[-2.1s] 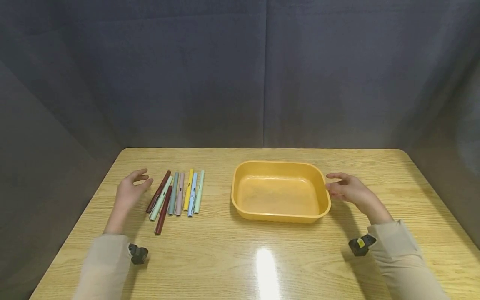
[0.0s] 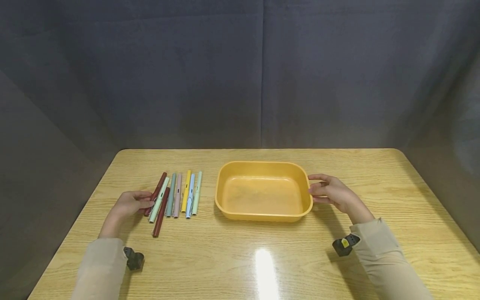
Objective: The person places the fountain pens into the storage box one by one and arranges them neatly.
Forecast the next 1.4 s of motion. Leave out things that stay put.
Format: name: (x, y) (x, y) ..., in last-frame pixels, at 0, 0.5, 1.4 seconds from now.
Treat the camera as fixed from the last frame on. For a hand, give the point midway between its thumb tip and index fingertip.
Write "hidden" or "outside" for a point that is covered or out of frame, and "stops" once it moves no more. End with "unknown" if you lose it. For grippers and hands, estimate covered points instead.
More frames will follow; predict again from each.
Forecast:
dark red fountain pen: (156, 194) (156, 195) (158, 174)
left hand: (159, 197) (158, 197) (164, 179)

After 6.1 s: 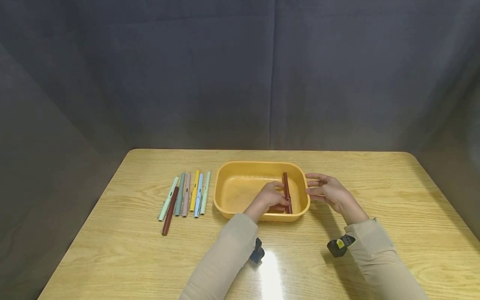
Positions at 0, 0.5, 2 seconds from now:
left hand: (286, 193) (284, 193) (258, 167)

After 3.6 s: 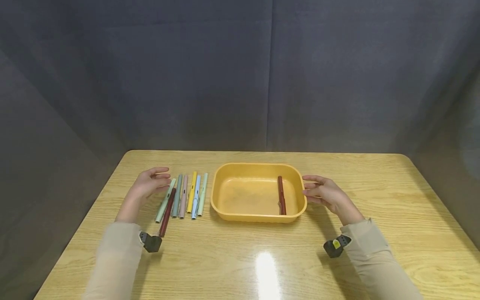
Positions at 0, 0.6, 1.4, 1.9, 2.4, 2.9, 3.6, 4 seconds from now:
mint green fountain pen: (166, 200) (166, 200) (166, 200) (166, 200) (167, 200) (166, 200) (163, 196) (161, 183)
left hand: (175, 172) (167, 185) (168, 194) (169, 197) (171, 198) (171, 199) (168, 195) (168, 184)

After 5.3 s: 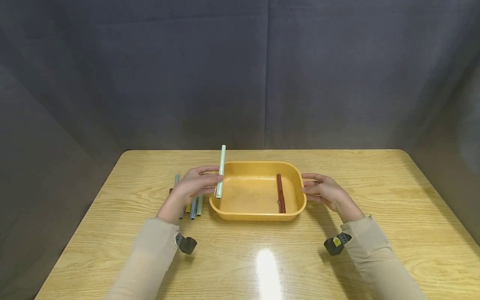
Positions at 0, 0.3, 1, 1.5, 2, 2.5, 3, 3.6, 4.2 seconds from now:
mint green fountain pen: (221, 171) (236, 174) (261, 181) (266, 187) (270, 189) (273, 191) stops
left hand: (223, 172) (237, 174) (260, 182) (266, 186) (270, 190) (273, 193) stops

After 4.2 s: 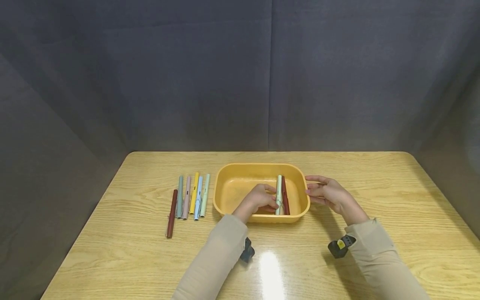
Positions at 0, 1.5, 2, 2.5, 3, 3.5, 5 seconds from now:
left hand: (277, 196) (264, 186) (243, 175) (216, 173) (193, 176) (179, 185) (177, 198)

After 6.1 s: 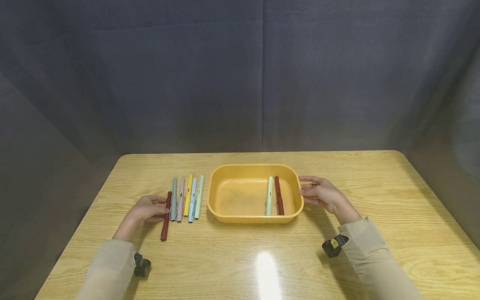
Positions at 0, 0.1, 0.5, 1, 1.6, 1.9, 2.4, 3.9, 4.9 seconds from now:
dark red fountain pen: (167, 216) (166, 216) (163, 214) (163, 203) (178, 195) (189, 190) (211, 186) (252, 187) (263, 194)
left hand: (172, 203) (172, 203) (169, 202) (169, 192) (182, 181) (192, 176) (213, 172) (253, 179) (264, 188)

